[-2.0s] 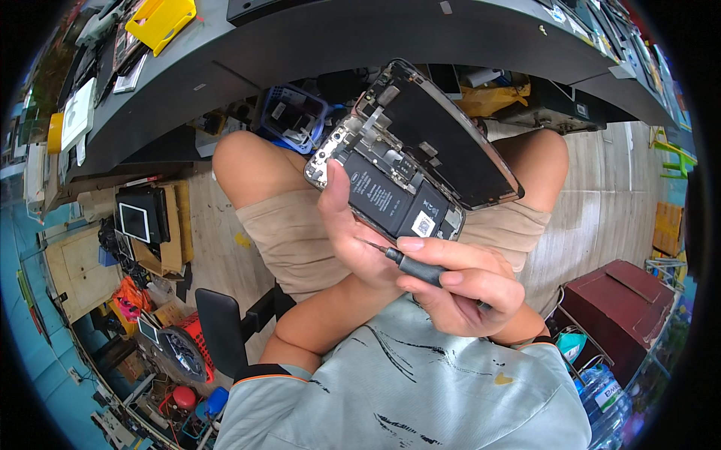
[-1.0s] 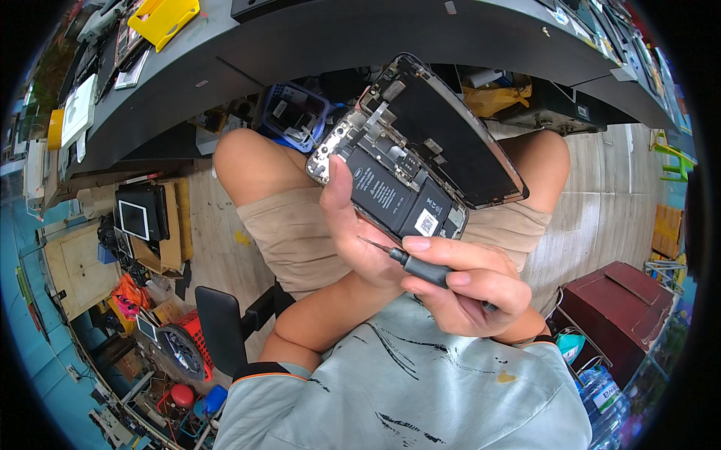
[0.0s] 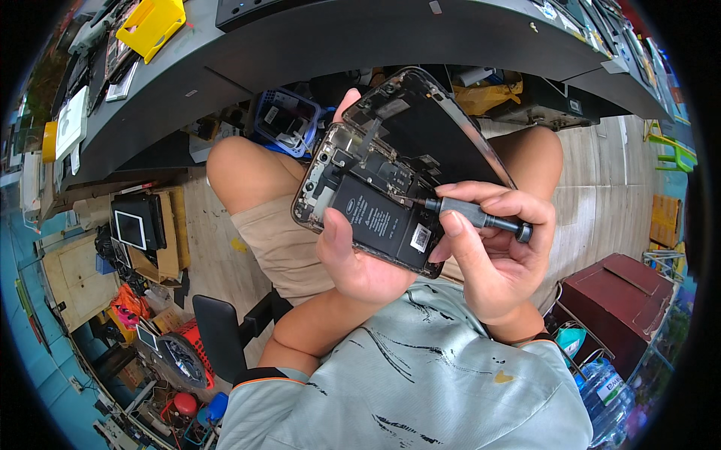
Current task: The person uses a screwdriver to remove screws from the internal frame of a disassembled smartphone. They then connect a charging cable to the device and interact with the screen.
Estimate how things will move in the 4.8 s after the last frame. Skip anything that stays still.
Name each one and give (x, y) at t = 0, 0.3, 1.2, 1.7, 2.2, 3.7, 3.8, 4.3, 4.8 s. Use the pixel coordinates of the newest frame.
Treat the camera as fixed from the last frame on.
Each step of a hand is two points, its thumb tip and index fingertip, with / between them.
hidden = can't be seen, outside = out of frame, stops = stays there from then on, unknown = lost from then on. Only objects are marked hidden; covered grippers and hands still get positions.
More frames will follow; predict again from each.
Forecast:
left hand: (310, 195)/(353, 122) (313, 201)/(353, 120) (307, 203)/(363, 120) (281, 207)/(387, 141) (288, 206)/(391, 143) (289, 190)/(384, 115) (290, 189)/(384, 113) (299, 187)/(393, 118) (297, 190)/(396, 120)
right hand: (445, 226)/(493, 196) (444, 227)/(492, 198) (440, 233)/(488, 200) (445, 233)/(485, 213) (442, 227)/(480, 206) (442, 219)/(480, 190) stops

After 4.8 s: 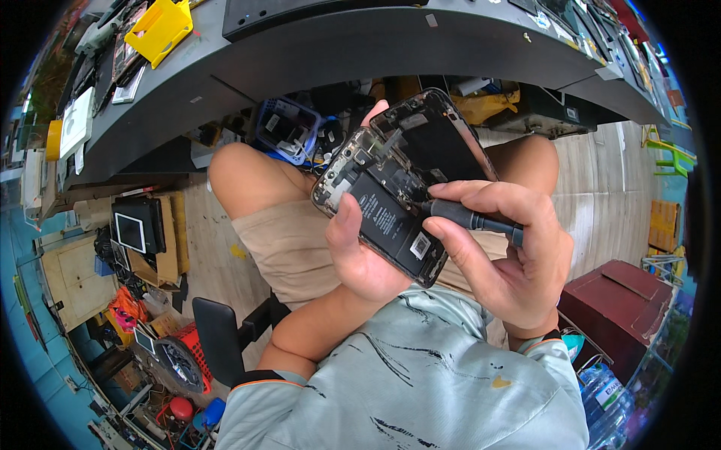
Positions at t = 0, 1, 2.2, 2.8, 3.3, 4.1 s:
right hand: (436, 226)/(473, 200) (437, 222)/(455, 197) (431, 222)/(459, 196) (430, 220)/(458, 192) (432, 219)/(458, 171) (417, 228)/(448, 171)

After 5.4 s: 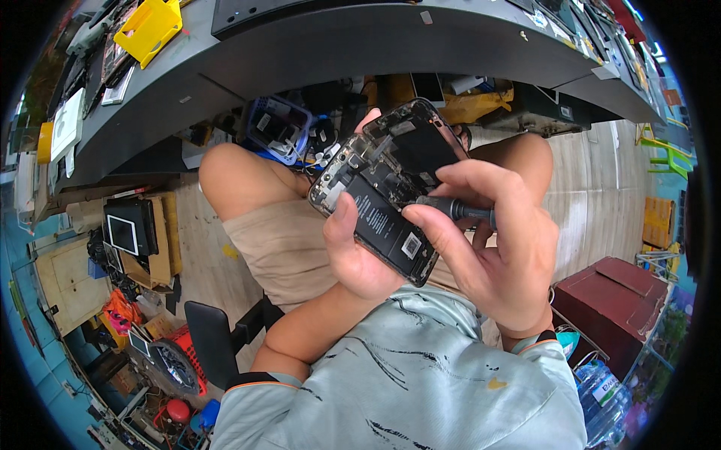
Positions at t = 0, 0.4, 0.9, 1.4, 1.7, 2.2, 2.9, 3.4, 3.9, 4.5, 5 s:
gray precision screwdriver: (448, 208) (447, 213) (453, 214) (457, 216) (456, 218) (452, 225) (450, 220) stops
left hand: (297, 192)/(385, 135) (294, 194)/(390, 143) (295, 192)/(382, 138) (284, 192)/(374, 128) (283, 195)/(369, 127) (290, 209)/(377, 151) (294, 217)/(370, 135) (294, 220)/(370, 129) (288, 208)/(390, 134) (297, 211)/(392, 132) (291, 211)/(394, 138)
right hand: (414, 219)/(448, 169) (410, 226)/(442, 175) (430, 225)/(457, 179) (435, 225)/(462, 183) (433, 226)/(462, 183) (425, 230)/(455, 196) (423, 243)/(449, 195) (442, 230)/(452, 185) (428, 235)/(458, 190) (426, 234)/(452, 179) (424, 234)/(456, 179)

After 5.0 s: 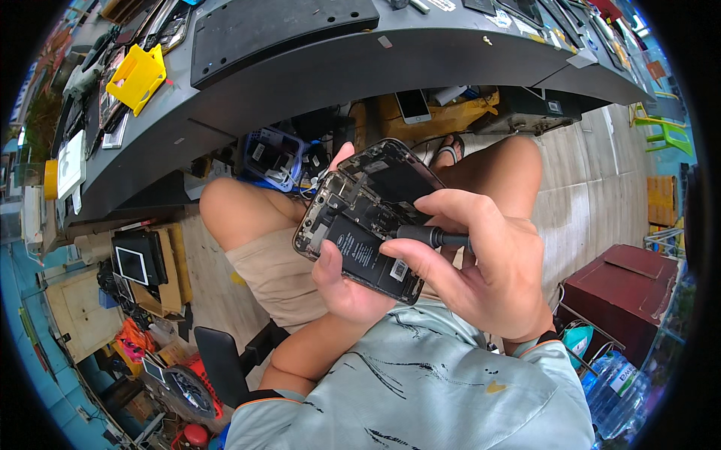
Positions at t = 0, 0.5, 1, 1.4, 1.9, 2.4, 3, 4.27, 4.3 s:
opened smartphone: (367, 215) (366, 213) (365, 214) (364, 212) (361, 207) (345, 203) (346, 200) (346, 218) (345, 216)
gray precision screwdriver: (427, 236) (423, 235) (424, 232) (422, 231) (462, 255) (452, 248) (450, 246) (440, 254) (439, 252)
left hand: (277, 242)/(368, 164) (271, 241)/(365, 159) (280, 237)/(366, 160) (277, 237)/(365, 163) (271, 203)/(341, 153) (249, 203)/(310, 149) (251, 197)/(316, 149) (242, 249)/(314, 170) (241, 249)/(314, 170)
right hand: (403, 253)/(425, 199) (399, 252)/(419, 191) (401, 246)/(420, 181) (404, 245)/(418, 182) (431, 263)/(468, 217) (428, 257)/(460, 220) (423, 252)/(456, 214) (420, 266)/(458, 237) (420, 264)/(457, 236)

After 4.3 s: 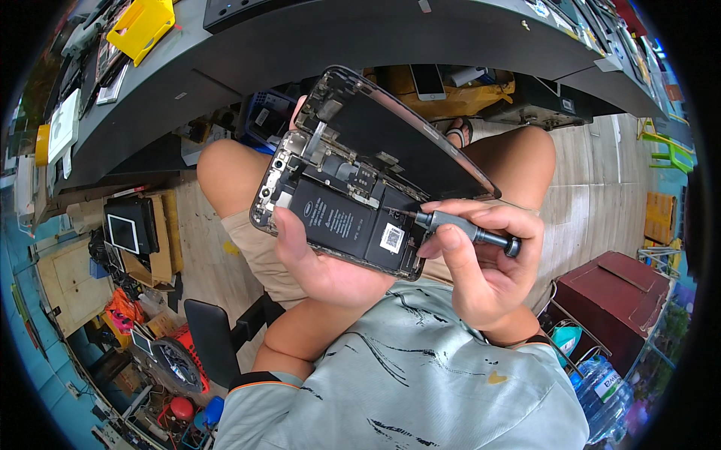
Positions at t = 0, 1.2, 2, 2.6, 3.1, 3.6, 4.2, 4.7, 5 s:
gray precision screwdriver: (460, 228) (453, 222) (459, 222) (456, 213) (455, 210) (456, 209) (452, 211) (449, 209) (447, 208)
left hand: (241, 211)/(331, 126) (238, 216)/(330, 121) (236, 220)/(330, 118) (263, 217)/(333, 127) (281, 204)/(335, 102) (238, 214)/(350, 104) (254, 208)/(360, 119) stops
right hand: (437, 240)/(480, 212) (429, 232)/(470, 202) (429, 232)/(470, 194) (421, 225)/(457, 168) (419, 226)/(454, 162) (429, 219)/(460, 162) (424, 226)/(457, 164) (415, 226)/(452, 161) (417, 220)/(450, 159)

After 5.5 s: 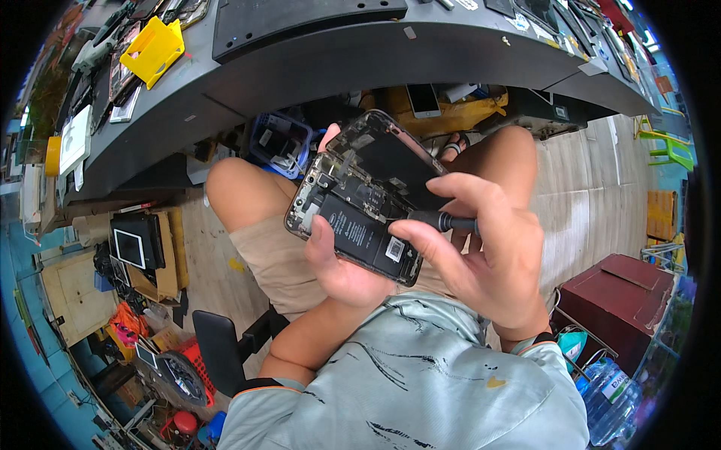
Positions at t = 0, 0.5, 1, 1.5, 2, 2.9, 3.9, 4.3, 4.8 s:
opened smartphone: (367, 198) (340, 196) (331, 196) (359, 184) (383, 181) (404, 201) (361, 178) (382, 193) (368, 187)
gray precision screwdriver: (435, 220) (410, 219) (423, 206) (435, 194) (464, 103) outside stops
left hand: (268, 222)/(351, 145) (271, 216)/(323, 155) (270, 214)/(321, 169) (300, 183)/(352, 152) (336, 157)/(374, 141) (356, 170)/(401, 160) (320, 159)/(356, 152) (338, 163)/(378, 155) (326, 160)/(363, 151)
right hand: (410, 237)/(436, 177) (386, 238)/(404, 183) (370, 230)/(382, 182) (411, 207)/(422, 172) (480, 10)/outside (671, 183)/(676, 181) (654, 198)/(648, 201) unknown

